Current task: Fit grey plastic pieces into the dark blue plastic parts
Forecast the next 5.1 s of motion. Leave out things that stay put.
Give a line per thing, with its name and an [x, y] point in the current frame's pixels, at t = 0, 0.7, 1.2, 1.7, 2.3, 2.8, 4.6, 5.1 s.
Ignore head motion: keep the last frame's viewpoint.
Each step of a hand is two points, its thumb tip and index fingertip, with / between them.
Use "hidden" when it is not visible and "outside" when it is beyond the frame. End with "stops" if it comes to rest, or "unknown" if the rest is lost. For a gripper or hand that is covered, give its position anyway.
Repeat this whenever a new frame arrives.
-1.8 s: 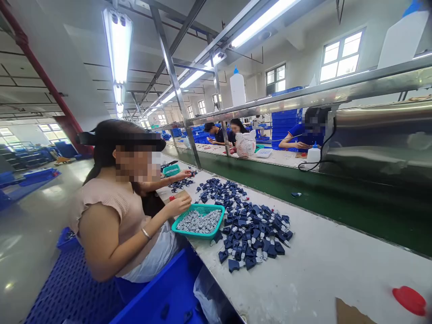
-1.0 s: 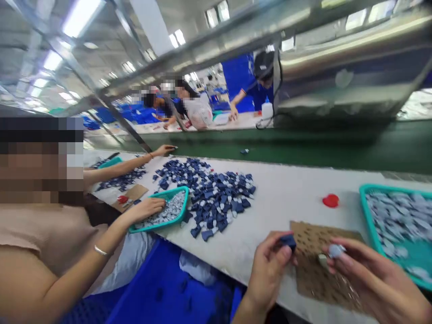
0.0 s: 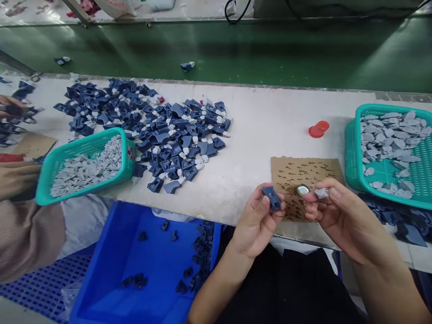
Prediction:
small grey plastic piece: [322, 193] [327, 208] [400, 230] outside outside [400, 219] [307, 191] [302, 203]
dark blue plastic part: hidden hidden hidden hidden hidden hidden [246, 202] [254, 206]
left hand: [270, 198]/[271, 189] [278, 203]/[273, 194] [279, 207]/[276, 199] outside/[431, 237] [193, 255]/[176, 251] unknown
right hand: [323, 190]/[316, 189] [330, 199]/[324, 202] unknown

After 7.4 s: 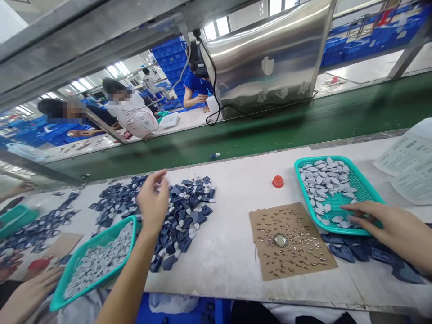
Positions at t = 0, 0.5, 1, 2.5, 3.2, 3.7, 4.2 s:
small grey plastic piece: hidden [329, 203] [331, 232] [284, 238] [276, 241] [271, 251] [264, 263]
dark blue plastic part: hidden hidden hidden [224, 251] [227, 257] [230, 258] [232, 261]

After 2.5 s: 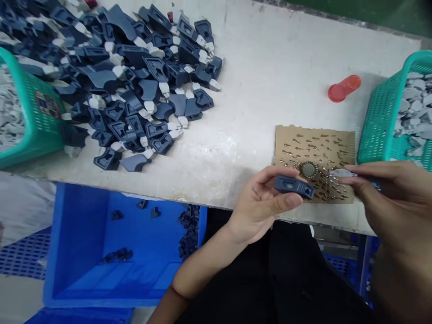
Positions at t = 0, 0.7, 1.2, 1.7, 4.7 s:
small grey plastic piece: [343, 174] [313, 172] [311, 184] [309, 199] hidden
dark blue plastic part: [294, 187] [261, 185] [275, 192] [279, 197] hidden
left hand: [306, 202]/[297, 178] [292, 207]/[277, 183] [301, 201]/[292, 197] [297, 201]/[297, 200] [315, 216]/[298, 184]
right hand: [341, 172]/[349, 170] [320, 173]/[324, 171] unknown

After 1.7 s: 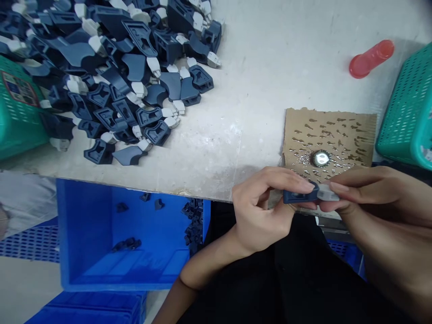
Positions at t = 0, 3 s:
left hand: [312, 195]/[315, 194] [337, 213]/[314, 176]

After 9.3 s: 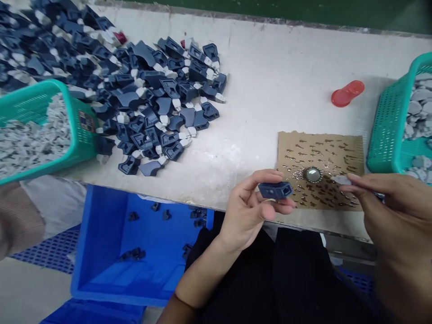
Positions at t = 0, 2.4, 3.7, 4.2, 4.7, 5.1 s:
small grey plastic piece: [342, 180] [320, 206] outside stops
dark blue plastic part: [275, 190] [288, 205] outside stops
small grey plastic piece: hidden hidden [416, 153] outside outside [395, 194]
dark blue plastic part: hidden hidden hidden hidden [175, 231] [268, 214]
left hand: [284, 205]/[283, 185] [301, 210]/[299, 201] unknown
right hand: [349, 180]/[350, 184] [316, 200]/[309, 198] [426, 153]/[410, 155] outside outside [409, 200]/[379, 190]

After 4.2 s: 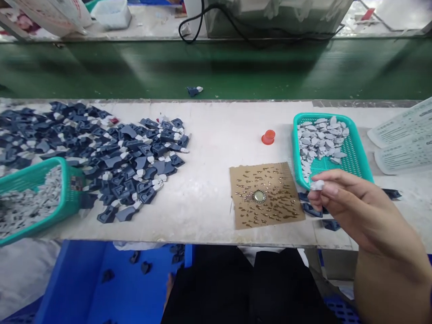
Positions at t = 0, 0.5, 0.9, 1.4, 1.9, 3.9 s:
small grey plastic piece: [317, 185] [309, 194] [299, 203] [288, 200] [275, 198] [264, 220]
dark blue plastic part: hidden [150, 279] [192, 237] [205, 220] [199, 222] [222, 216]
right hand: [320, 186]/[312, 179] [305, 194]/[299, 201] [293, 208]/[287, 203] [281, 201]/[288, 196] [274, 200]/[266, 196] [253, 220]/[251, 213]

